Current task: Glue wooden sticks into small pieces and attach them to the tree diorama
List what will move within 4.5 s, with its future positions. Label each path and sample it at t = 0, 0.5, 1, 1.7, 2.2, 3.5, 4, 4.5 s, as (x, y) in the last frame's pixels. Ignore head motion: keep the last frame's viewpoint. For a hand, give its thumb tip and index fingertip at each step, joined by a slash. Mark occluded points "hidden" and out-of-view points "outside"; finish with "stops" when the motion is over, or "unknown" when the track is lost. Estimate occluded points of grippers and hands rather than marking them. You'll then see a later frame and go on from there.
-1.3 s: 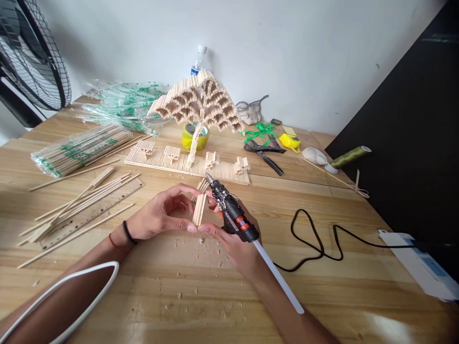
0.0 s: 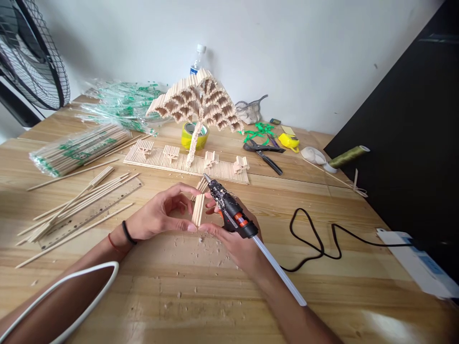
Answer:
black hot glue gun: (230, 208) (230, 209) (232, 208) (232, 205) (241, 200) (233, 203) stops
left hand: (197, 231)/(203, 197) (197, 232)/(206, 198) (198, 230)/(204, 198) (198, 228)/(203, 201) (197, 218)/(202, 199) (196, 205)/(204, 202) (199, 217)/(203, 202) (199, 224)/(204, 202)
right hand: (199, 222)/(209, 204) (198, 221)/(209, 203) (199, 222)/(210, 207) (200, 219)/(208, 198) (214, 207)/(219, 208) (206, 212)/(205, 200) (207, 212)/(203, 199) (210, 209)/(205, 202)

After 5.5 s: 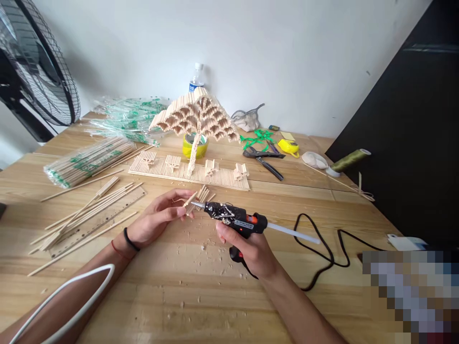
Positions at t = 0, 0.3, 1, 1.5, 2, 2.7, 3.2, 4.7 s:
left hand: (186, 209)/(196, 194) (187, 215)/(195, 197) (186, 214)/(194, 193) (187, 215)/(196, 194) (187, 214)/(196, 194) (187, 214)/(196, 195) (186, 215)/(196, 194) (189, 220)/(198, 196)
right hand: (217, 222)/(226, 238) (218, 218)/(226, 236) (216, 224)/(227, 239) (215, 227)/(225, 244) (215, 226)/(227, 244) (216, 223)/(227, 240) (216, 219)/(228, 237) (219, 213)/(227, 228)

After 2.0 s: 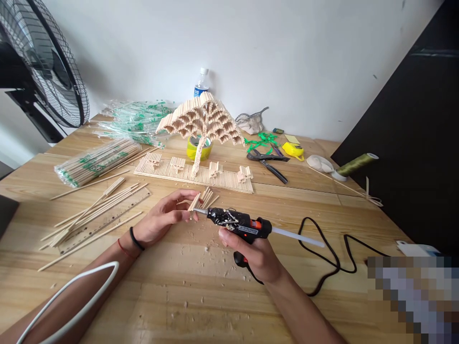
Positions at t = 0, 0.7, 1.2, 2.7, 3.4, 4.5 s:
black hot glue gun: (239, 224) (239, 221) (239, 219) (239, 213) (245, 208) (217, 211)
right hand: (220, 227)/(231, 246) (220, 224)/(231, 241) (221, 220)/(232, 238) (224, 215)/(231, 230) (228, 209)/(235, 224) (213, 218)/(217, 215)

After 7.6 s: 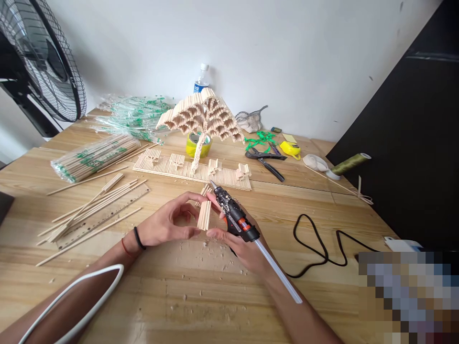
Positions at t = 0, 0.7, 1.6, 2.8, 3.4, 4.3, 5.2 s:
black hot glue gun: (234, 213) (234, 214) (234, 211) (252, 208) (236, 220) (236, 224) (237, 220)
small panel of glued wooden sticks: (204, 215) (205, 215) (205, 213) (195, 202) (190, 196) stops
left hand: (203, 233)/(210, 204) (205, 234)/(213, 205) (204, 229)/(206, 204) (191, 217)/(200, 191) (186, 206)/(195, 188) (187, 209)/(195, 189) (186, 210)/(196, 190)
right hand: (206, 226)/(210, 208) (206, 229)/(210, 203) (204, 223)/(211, 206) (227, 213)/(233, 217) (217, 230)/(221, 236) (216, 229)/(232, 241) (217, 224)/(234, 237)

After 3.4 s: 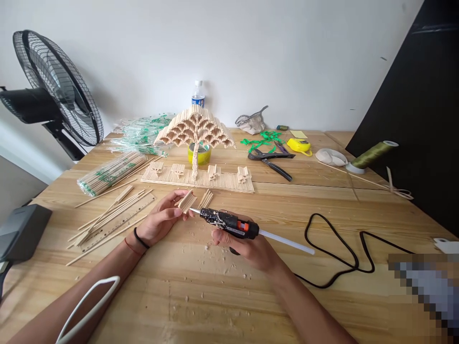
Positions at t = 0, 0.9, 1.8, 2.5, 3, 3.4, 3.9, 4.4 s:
black hot glue gun: (229, 223) (231, 226) (232, 222) (233, 219) (233, 217) (233, 215) (233, 216) (237, 207)
right hand: (210, 232)/(217, 238) (210, 232)/(229, 244) (212, 227)/(231, 240) (215, 222)/(234, 236) (217, 220)/(236, 232) (218, 219)/(237, 231) (217, 219)/(236, 232) (223, 210)/(234, 219)

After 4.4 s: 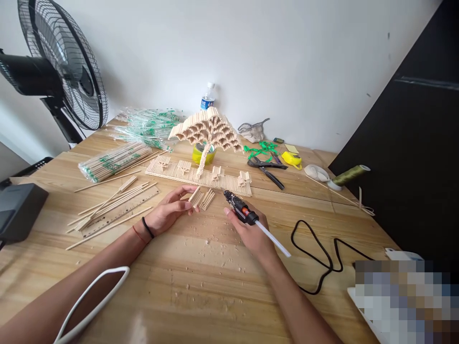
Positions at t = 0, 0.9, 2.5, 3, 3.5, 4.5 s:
black hot glue gun: (240, 207) (223, 198) (232, 213) stops
small panel of glued wooden sticks: (195, 196) (195, 196) (206, 208) stops
left hand: (192, 206)/(199, 191) (192, 207)/(199, 192) (202, 224)/(207, 197) stops
right hand: (227, 209)/(236, 218) (209, 205)/(217, 201) (208, 220)/(222, 222) unknown

